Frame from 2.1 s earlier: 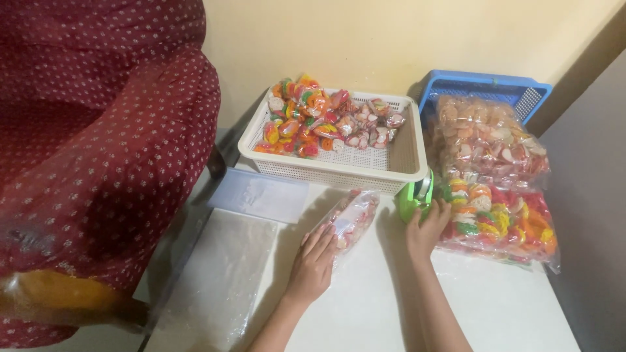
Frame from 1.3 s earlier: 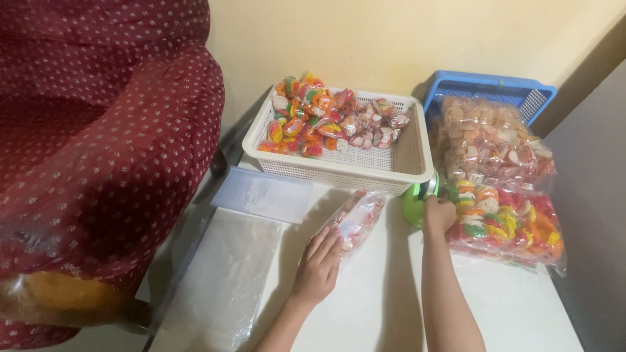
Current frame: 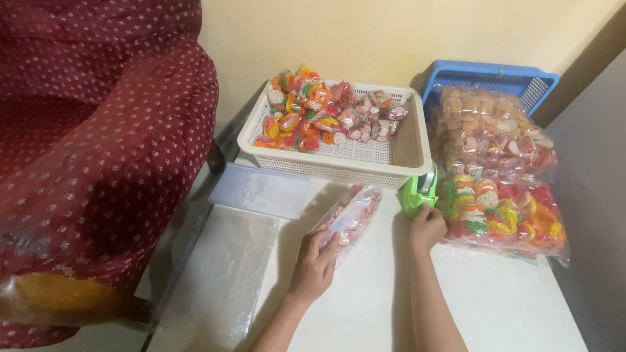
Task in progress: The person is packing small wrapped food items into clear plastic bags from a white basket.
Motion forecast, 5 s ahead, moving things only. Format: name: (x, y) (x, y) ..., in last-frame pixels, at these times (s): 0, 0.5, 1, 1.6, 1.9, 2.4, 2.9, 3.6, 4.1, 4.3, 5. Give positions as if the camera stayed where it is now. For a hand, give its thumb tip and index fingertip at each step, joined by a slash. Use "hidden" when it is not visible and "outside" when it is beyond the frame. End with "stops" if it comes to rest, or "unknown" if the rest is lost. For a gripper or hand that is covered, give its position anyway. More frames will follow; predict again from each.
clear bag filled with pink-and-white snack packets: (347, 218) (348, 218) (347, 219) (347, 220) (348, 219) (349, 224) (349, 225) (353, 236) stops
left hand: (331, 251)/(339, 235) (333, 250)/(340, 235) (334, 252)/(335, 239) (338, 257)/(337, 248) (337, 257)/(339, 250) (336, 258)/(341, 250) (331, 255)/(337, 251) (338, 224)/(337, 205) (337, 227)/(336, 206) (330, 219)/(340, 206) (340, 225)/(337, 205)
right hand: (428, 204)/(423, 212) (427, 213)/(420, 219) (375, 233)/(374, 241) (341, 241)/(348, 255) (343, 245)/(355, 253) (354, 258)/(358, 263) (347, 253)/(361, 271) (373, 226)/(377, 209) (371, 233)/(374, 214) (370, 234)/(374, 213) (372, 219)/(348, 217)

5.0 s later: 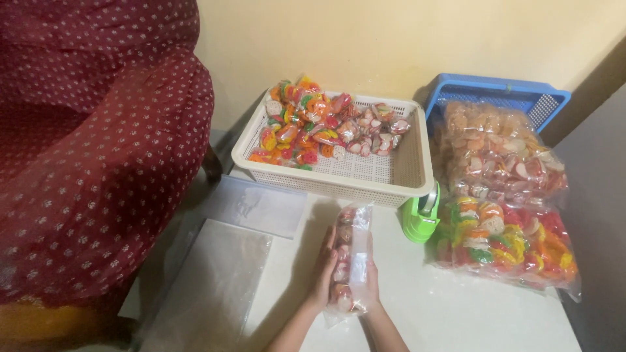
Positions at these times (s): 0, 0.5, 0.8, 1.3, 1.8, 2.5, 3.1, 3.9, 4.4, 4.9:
clear bag filled with pink-and-white snack packets: (351, 258) (343, 261) (342, 260) (348, 268) (376, 282) (369, 286) (369, 288) (370, 287) (373, 288) (374, 265)
left hand: (333, 250)/(332, 226) (306, 236)/(321, 229) (324, 246)/(322, 223) (335, 254)/(328, 225) (371, 259)/(375, 235) (368, 281)/(369, 256) (367, 282)/(365, 256) (403, 296)/(397, 266) (330, 334)/(321, 292) (324, 285)/(323, 275)
right hand: (369, 240)/(344, 237) (382, 252)/(359, 232) (365, 252)/(366, 230) (348, 259)/(360, 232) (400, 286)/(403, 259) (367, 284)/(367, 256) (366, 285)/(365, 256) (391, 292)/(396, 262) outside/(415, 333) (425, 307)/(426, 299)

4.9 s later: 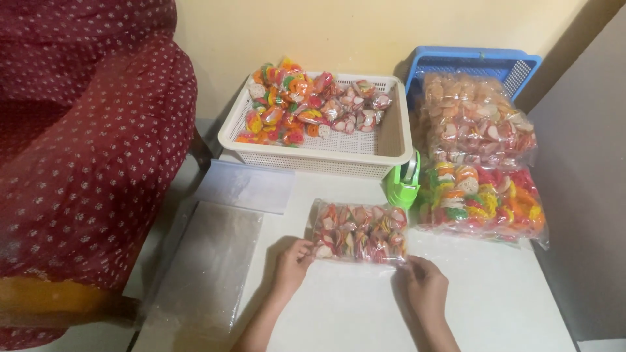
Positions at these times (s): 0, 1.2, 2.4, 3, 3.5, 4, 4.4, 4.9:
clear bag filled with pink-and-white snack packets: (359, 234) (360, 230) (359, 229) (361, 223) (476, 112) (469, 74) (469, 71) (456, 80)
left hand: (313, 256)/(312, 247) (352, 231)/(349, 209) (347, 218)/(343, 199) (330, 222)/(318, 204) (451, 117)/(428, 84) (441, 87)/(442, 71) (443, 92)/(431, 73) (320, 178)/(322, 166)
right hand: (406, 266)/(407, 260) (377, 232)/(387, 209) (376, 232)/(386, 204) (397, 221)/(407, 212) (522, 111)/(534, 98) (505, 70)/(511, 65) (512, 75)/(520, 71) (368, 164)/(366, 158)

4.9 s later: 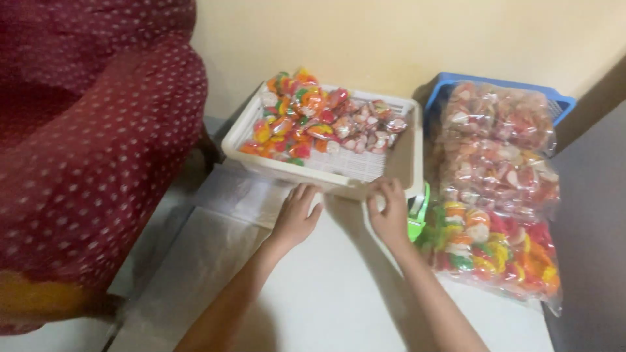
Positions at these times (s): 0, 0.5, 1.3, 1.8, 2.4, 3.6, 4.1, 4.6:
clear plastic bag: (191, 279) (191, 279) (212, 282) (217, 282) (291, 298) (323, 295) (313, 290) (309, 294)
left hand: (319, 204)/(323, 192) (218, 264)/(212, 243) (178, 260)/(174, 253) (189, 284)/(201, 270) (232, 249)/(245, 245) (291, 304)/(296, 277) (307, 328)/(319, 303) (324, 294)/(316, 284)
right hand: (371, 196)/(370, 190) (221, 264)/(227, 241) (240, 266)/(245, 266) (241, 265)/(245, 259) (330, 230)/(296, 255) (393, 253)/(397, 232) (336, 266)/(342, 244) (372, 268)/(372, 249)

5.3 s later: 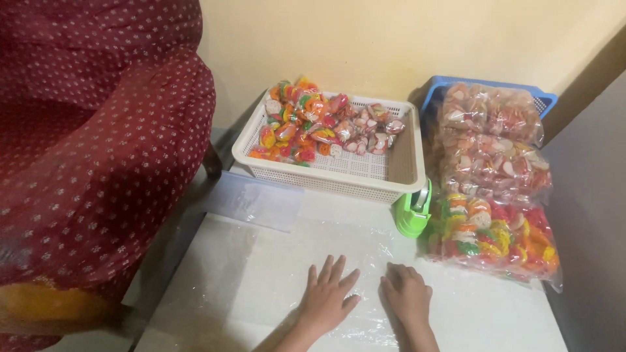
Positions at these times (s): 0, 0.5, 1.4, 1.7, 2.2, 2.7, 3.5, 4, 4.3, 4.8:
clear plastic bag: (313, 279) (314, 273) (354, 273) (357, 278) (351, 279) (346, 283) (333, 281) (330, 278) (326, 275) (322, 270)
left hand: (360, 296)/(358, 270) (346, 280)/(352, 262) (335, 278)/(340, 252) (338, 280)/(348, 267) (347, 292)/(352, 278) (347, 296)/(355, 284) (325, 274)/(330, 263) (336, 282)/(343, 271) (318, 265)/(325, 254) (307, 256)/(311, 248)
right hand: (386, 278)/(390, 265) (395, 271)/(394, 273) (336, 281)/(328, 252) (328, 277)/(323, 251) (313, 312)/(307, 299) (308, 322)/(302, 312) (325, 316)/(321, 297) (319, 277)/(327, 231) (333, 297)/(321, 292) (409, 277)/(362, 280)

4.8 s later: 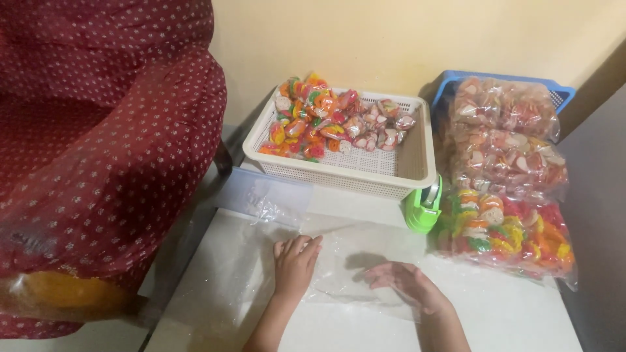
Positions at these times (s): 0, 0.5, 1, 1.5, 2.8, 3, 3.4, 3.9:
clear plastic bag: (331, 264) (335, 263) (339, 269) (341, 272) (341, 272) (341, 272) (341, 272) (334, 275)
small packet of multicolored snacks: (322, 102) (322, 102) (322, 102) (322, 102) (320, 107) (324, 107) (395, 171) (461, 296)
left hand: (317, 248)/(321, 240) (322, 250)/(325, 246) (330, 253)/(332, 244) (332, 183)/(340, 184) (325, 129)/(326, 133) (328, 131)/(331, 124) (380, 230)/(380, 209) (369, 276)/(371, 262)
right hand: (418, 269)/(371, 272) (396, 275)/(382, 273) (463, 257)/(452, 267) (388, 194)/(386, 199) (324, 140)/(329, 135) (329, 137)/(335, 138) (402, 168)/(399, 175) (477, 296)/(464, 296)

